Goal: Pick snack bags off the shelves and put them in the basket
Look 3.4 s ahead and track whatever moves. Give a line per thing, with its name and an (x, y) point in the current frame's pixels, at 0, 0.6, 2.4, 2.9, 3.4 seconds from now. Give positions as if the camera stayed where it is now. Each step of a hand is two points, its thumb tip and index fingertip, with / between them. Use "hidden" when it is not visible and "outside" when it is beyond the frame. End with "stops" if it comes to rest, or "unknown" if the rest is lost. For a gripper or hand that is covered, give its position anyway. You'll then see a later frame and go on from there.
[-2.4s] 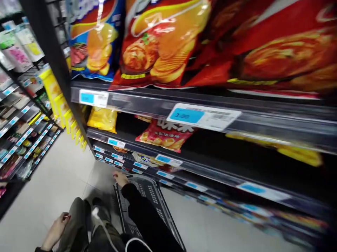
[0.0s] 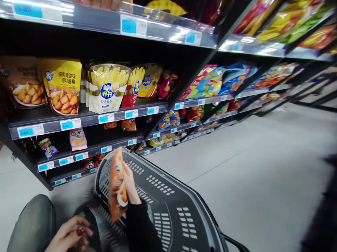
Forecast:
orange potato wedge bag: (117, 185) (96, 185) hidden hidden hidden
orange potato wedge bag: (22, 84) (22, 84) (23, 84) (29, 88) (14, 128)
left hand: (80, 224)/(87, 221) (86, 223)/(80, 190) (32, 97)/(3, 86) (26, 97)/(13, 88) outside
right hand: (123, 163)/(118, 170) (104, 193)/(99, 195) unknown

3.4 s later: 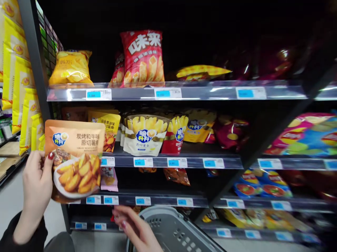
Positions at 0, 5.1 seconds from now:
left hand: (54, 153)/(52, 160) (82, 118)/(80, 109)

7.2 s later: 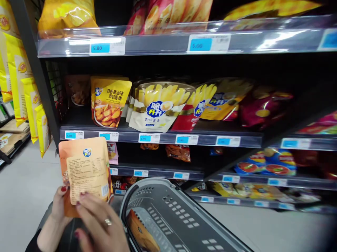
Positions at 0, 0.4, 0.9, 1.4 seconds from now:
orange potato wedge bag: (86, 175) (103, 184) (100, 184) (105, 189)
right hand: (83, 219)/(82, 196) (120, 184)/(118, 180) (119, 183)/(116, 183) (122, 186)/(108, 175)

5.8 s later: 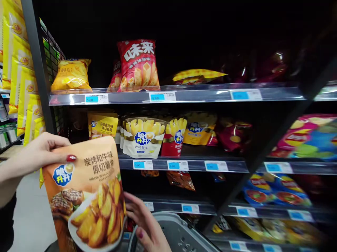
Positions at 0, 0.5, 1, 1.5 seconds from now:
orange potato wedge bag: (87, 196) (105, 205) (95, 193) (102, 216)
left hand: (78, 160)/(72, 163) (86, 194)/(90, 187) (84, 241)/(89, 210) (84, 214)/(91, 210)
right hand: (141, 226)/(121, 192) (122, 207)/(113, 208) (91, 230)/(98, 206) (116, 216)/(122, 204)

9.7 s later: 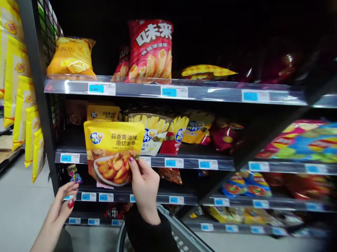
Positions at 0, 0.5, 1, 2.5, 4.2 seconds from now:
yellow potato wedge bag: (113, 153) (112, 234) (142, 247) (128, 221) hidden
yellow potato wedge bag: (103, 114) (103, 114) (103, 114) (103, 114) (82, 138)
left hand: (72, 198)/(76, 184) outside/(105, 239) (109, 251)/(103, 238) (126, 236)/(144, 243) (62, 120)/(64, 123)

